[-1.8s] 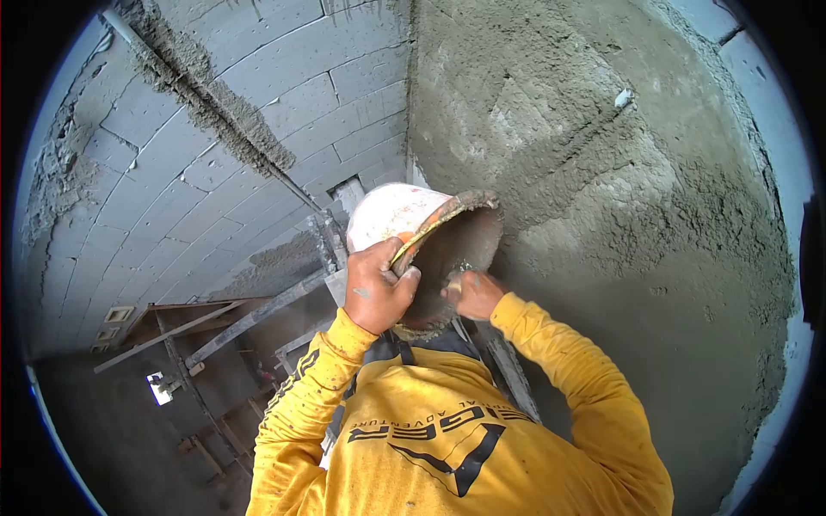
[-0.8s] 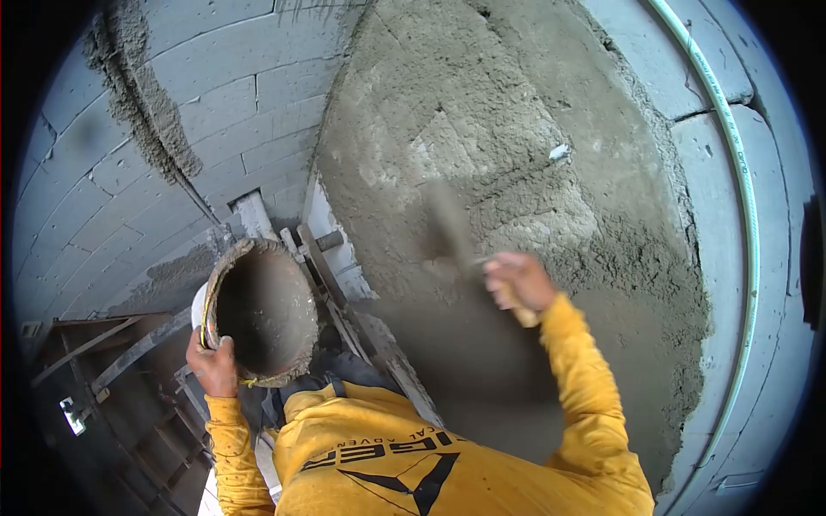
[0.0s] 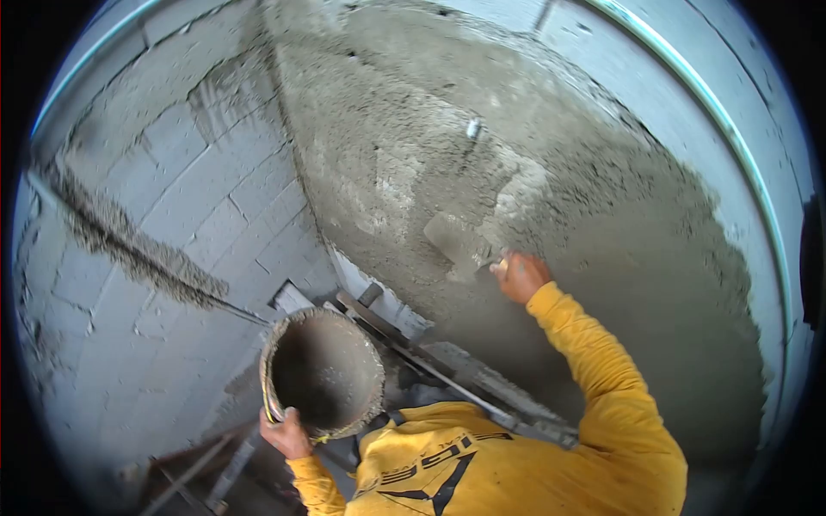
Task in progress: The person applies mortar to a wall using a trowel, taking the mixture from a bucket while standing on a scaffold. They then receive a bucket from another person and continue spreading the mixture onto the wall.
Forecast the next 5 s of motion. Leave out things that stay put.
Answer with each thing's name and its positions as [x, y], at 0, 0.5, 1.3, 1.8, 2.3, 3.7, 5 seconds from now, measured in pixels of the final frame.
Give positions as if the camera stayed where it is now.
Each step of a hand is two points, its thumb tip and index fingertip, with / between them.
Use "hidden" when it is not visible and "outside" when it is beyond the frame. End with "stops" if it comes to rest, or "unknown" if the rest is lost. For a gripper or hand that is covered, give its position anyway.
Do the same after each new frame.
mortar-crusted white and orange bucket: [323, 374] [322, 386] [336, 372] [356, 347] [357, 347] [272, 395] [319, 346]
wooden-handled steel trowel: [465, 245] [509, 214] [518, 284] [373, 312] [398, 307] [383, 222] [342, 332]
left hand: [290, 411]/[279, 402] [290, 419]/[280, 411] [297, 400]/[287, 396] [329, 368]/[320, 358] [342, 366]/[331, 363] [258, 424]/[249, 420] [294, 369]/[284, 361]
right hand: [496, 269]/[505, 257] [546, 249]/[556, 242] [540, 322]/[543, 313] [397, 335]/[394, 324] [405, 335]/[408, 327] [409, 237]/[410, 244] [367, 332]/[359, 324]

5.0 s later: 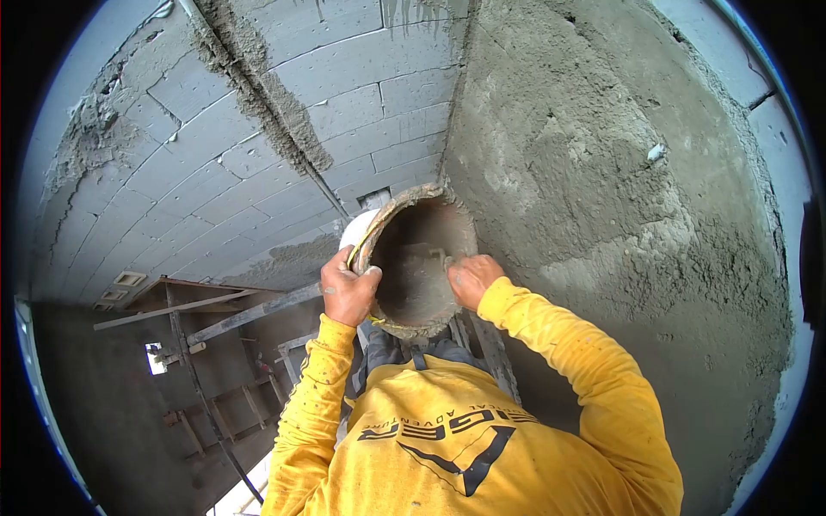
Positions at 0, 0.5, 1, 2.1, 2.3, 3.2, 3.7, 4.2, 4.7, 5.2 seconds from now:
mortar-crusted white and orange bucket: [412, 261] [427, 249] [372, 245] [371, 234] [389, 228] [410, 226] [400, 215] [325, 226] [288, 271] [364, 243]
wooden-handled steel trowel: [434, 261] [453, 276] [376, 265] [444, 252] [391, 253] [441, 227] [431, 250] [345, 222] [539, 179] [442, 231]
left hand: [374, 269]/[367, 255] [409, 270]/[404, 252] [331, 276]/[318, 266] [339, 262]/[330, 255] [336, 250]/[329, 237] [362, 244]/[352, 233] [361, 251]/[355, 236] [280, 253]/[269, 244] [261, 298]/[250, 293] [324, 274]/[315, 272]
right hand: [457, 274]/[454, 263] [454, 287]/[458, 284] [407, 300]/[413, 287] [445, 265]/[449, 256] [433, 268]/[432, 256] [457, 251]/[458, 232] [414, 273]/[410, 269] [375, 264]/[385, 256] [553, 203]/[547, 205] [451, 258]/[452, 246]

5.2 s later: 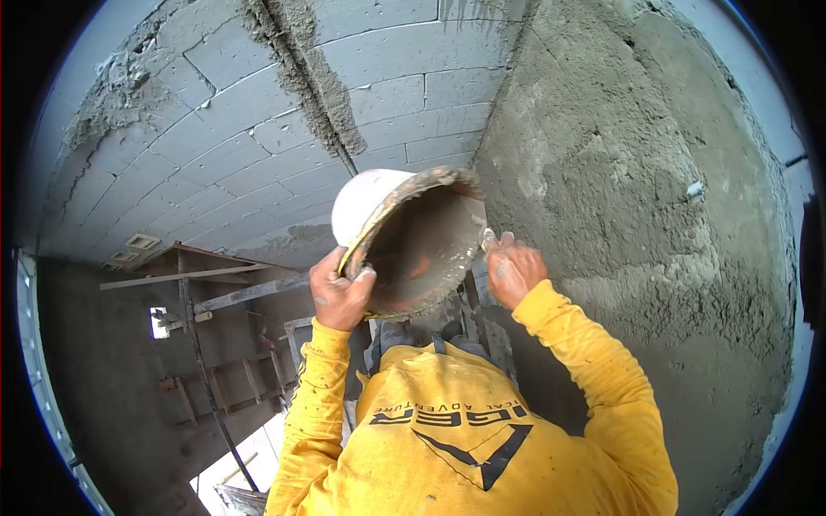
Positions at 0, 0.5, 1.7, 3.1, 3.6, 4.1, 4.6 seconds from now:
mortar-crusted white and orange bucket: [410, 239] [423, 249] [380, 293] [466, 505] outside outside [525, 515]
wooden-handled steel trowel: [485, 235] [418, 290] [504, 299] [454, 263] [443, 347] [397, 433] [376, 423]
left hand: [366, 266]/[356, 262] [379, 284]/[360, 267] [355, 308]/[348, 303] outside outside outside outside/[549, 511]
right hand: [490, 263]/[493, 251] [458, 317]/[451, 303] [510, 296]/[515, 301] [484, 280]/[494, 276] [475, 350]/[480, 347] [428, 431]/[430, 424] [400, 415]/[402, 407]

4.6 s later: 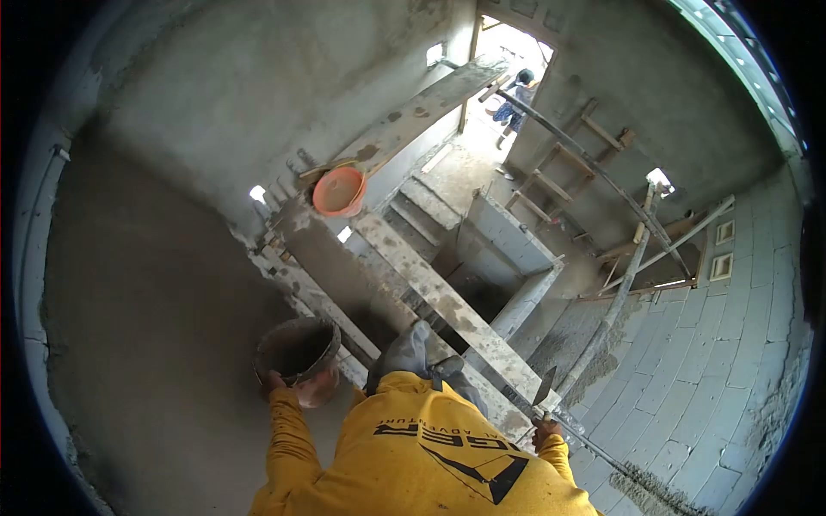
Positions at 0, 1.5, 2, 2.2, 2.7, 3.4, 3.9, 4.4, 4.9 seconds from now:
mortar-crusted white and orange bucket: [299, 359] [195, 142] [199, 111] [207, 94] [224, 66] [331, 27] [402, 29] [446, 40] [458, 74]
wooden-handled steel trowel: [543, 391] [367, 192] [332, 125] [335, 139] [317, 168] [378, 111] [411, 19] [446, 61] [435, 95]
left hand: [275, 374]/[278, 378] [177, 180]/[177, 184] [178, 142]/[176, 145] [185, 118]/[184, 119] [207, 76]/[209, 74] [313, 27]/[314, 26] [400, 17]/[403, 28] [441, 54]/[433, 65] [459, 100]/[462, 99]
right hand: [533, 420]/[536, 427] [360, 208]/[372, 213] [324, 139]/[331, 144] [318, 156]/[327, 162] [295, 182]/[297, 193] [358, 114]/[356, 118] [393, 18]/[395, 24] [426, 54]/[431, 55] [428, 85]/[425, 91]

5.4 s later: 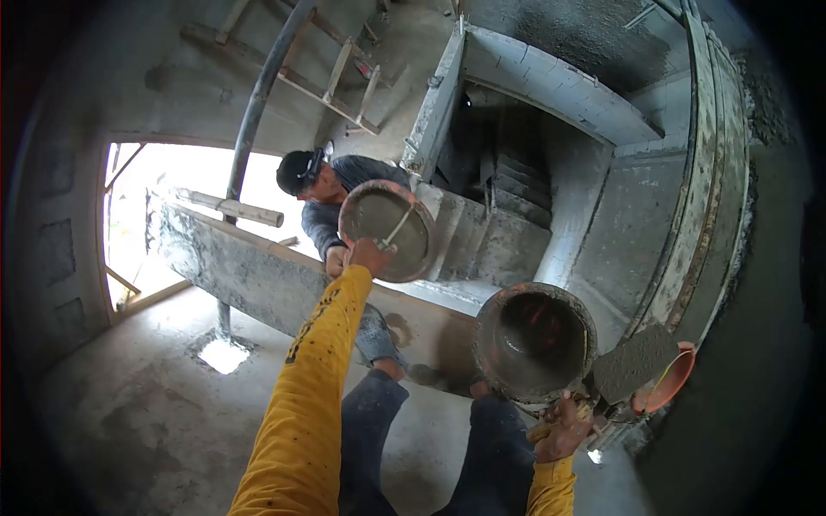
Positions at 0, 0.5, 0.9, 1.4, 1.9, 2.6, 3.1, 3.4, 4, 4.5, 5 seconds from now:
mortar-crusted white and orange bucket: [534, 342] [660, 427] [685, 515] hidden hidden [237, 224] [150, 159] [150, 159] [150, 159] hidden hidden
wooden-handled steel trowel: [627, 369] [649, 444] [685, 492] [640, 504] [593, 350] [445, 204] [446, 194] [470, 361] [485, 475] [494, 474] [495, 472]
orange bucket full of mortar: [387, 231] [414, 259] [444, 286] [290, 341] [272, 328] stops
left hand: [393, 248]/[377, 248] [408, 286]/[418, 270] [418, 349]/[412, 350] [218, 393]/[222, 399] [216, 355]/[222, 359] [249, 387]/[241, 379] [341, 494]/[319, 461] [349, 489]/[325, 462] [371, 491]/[344, 464] [380, 492]/[354, 465] [381, 490]/[354, 465]
right hand: [569, 395]/[573, 397] [595, 471]/[595, 476] outside outside [520, 421]/[534, 421] [407, 254]/[417, 257] [422, 263]/[434, 259] [479, 423]/[505, 411] [498, 512]/[516, 507] [510, 509]/[526, 508] [509, 508]/[526, 508]

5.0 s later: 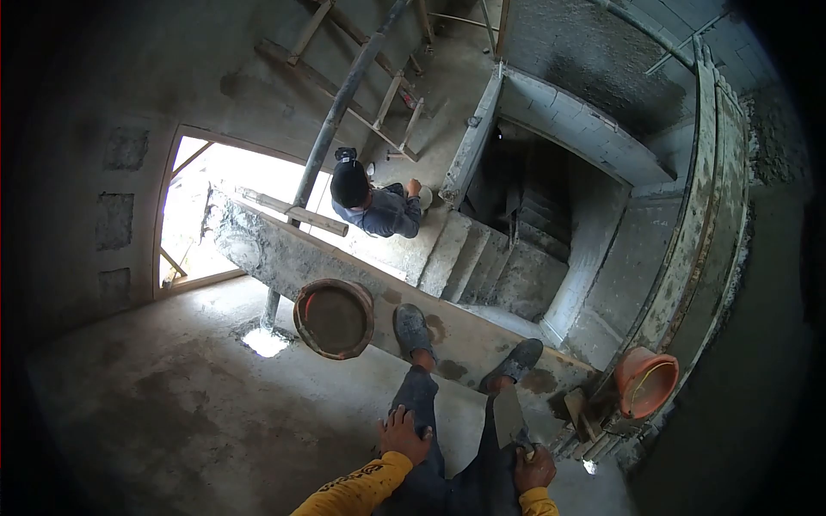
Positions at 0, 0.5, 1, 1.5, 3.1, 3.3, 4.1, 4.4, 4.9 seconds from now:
wooden-handled steel trowel: [511, 421] [507, 420] [509, 419] [510, 419] hidden hidden [457, 247] [452, 248] [462, 256]
gray bucket full of mortar: [423, 197] [423, 197] [423, 197] [423, 197] [423, 197] [423, 197] [423, 197] [423, 197] [455, 259]

